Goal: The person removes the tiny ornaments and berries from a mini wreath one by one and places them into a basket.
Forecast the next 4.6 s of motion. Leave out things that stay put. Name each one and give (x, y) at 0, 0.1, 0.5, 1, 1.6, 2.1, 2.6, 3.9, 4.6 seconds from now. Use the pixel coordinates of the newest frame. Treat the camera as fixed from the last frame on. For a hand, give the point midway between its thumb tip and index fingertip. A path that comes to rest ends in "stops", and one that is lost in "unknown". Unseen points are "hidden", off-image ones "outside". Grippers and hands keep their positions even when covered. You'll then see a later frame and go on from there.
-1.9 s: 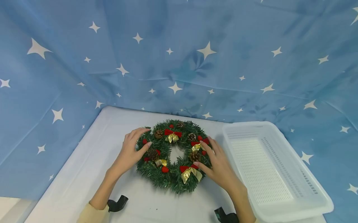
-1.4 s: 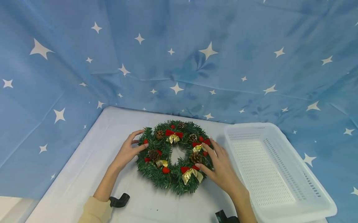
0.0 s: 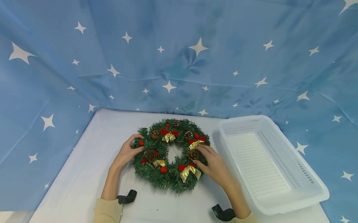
small brown pine cone: (194, 155) (194, 155) (193, 154) (193, 152) (201, 146) (205, 145) (206, 144) (226, 138) (236, 134)
right hand: (197, 155) (196, 155) (194, 155) (194, 152) (201, 147) (205, 146) (207, 145) (228, 140) (239, 135)

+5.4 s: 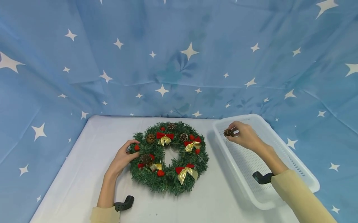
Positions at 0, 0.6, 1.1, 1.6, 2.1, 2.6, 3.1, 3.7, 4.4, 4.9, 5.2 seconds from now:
small brown pine cone: (229, 133) (226, 135) (226, 136) (226, 136) (226, 137) (226, 137) (227, 137) (227, 139) stops
right hand: (231, 134) (228, 137) (228, 138) (227, 139) (226, 139) (226, 138) (226, 139) (227, 139) (226, 134) (223, 131) (222, 130)

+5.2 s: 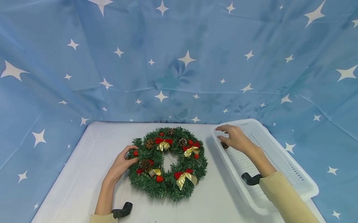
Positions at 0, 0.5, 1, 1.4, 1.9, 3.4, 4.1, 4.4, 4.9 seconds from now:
right hand: (220, 134) (211, 132) (204, 132) (199, 133) (193, 133) (175, 134) (171, 133) stops

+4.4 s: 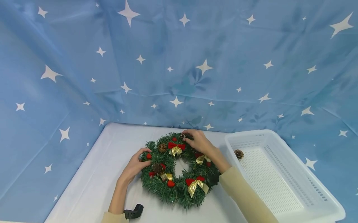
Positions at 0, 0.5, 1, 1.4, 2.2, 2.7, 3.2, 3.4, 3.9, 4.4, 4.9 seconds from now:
small dark pine cone: (185, 137) (188, 135) (190, 135) (191, 136) (196, 134) (199, 133) (202, 134) (204, 134) (209, 134) (217, 134) (225, 136)
right hand: (185, 136) (185, 136) (187, 136) (187, 136) (193, 136) (197, 134) (201, 135) (203, 135) (208, 136) (217, 135) (226, 135)

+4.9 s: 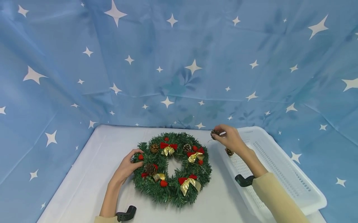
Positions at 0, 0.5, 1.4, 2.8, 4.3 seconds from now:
small dark pine cone: (215, 134) (222, 135) (234, 136) (239, 146) (236, 148)
right hand: (216, 133) (224, 134) (237, 136) (240, 145) (240, 145)

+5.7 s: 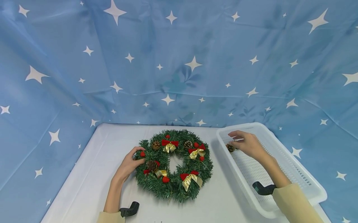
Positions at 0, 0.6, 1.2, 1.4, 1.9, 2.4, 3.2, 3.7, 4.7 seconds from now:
right hand: (232, 139) (228, 141) (220, 145) (217, 147) (212, 151) (206, 154) (191, 160) (179, 163) (160, 166)

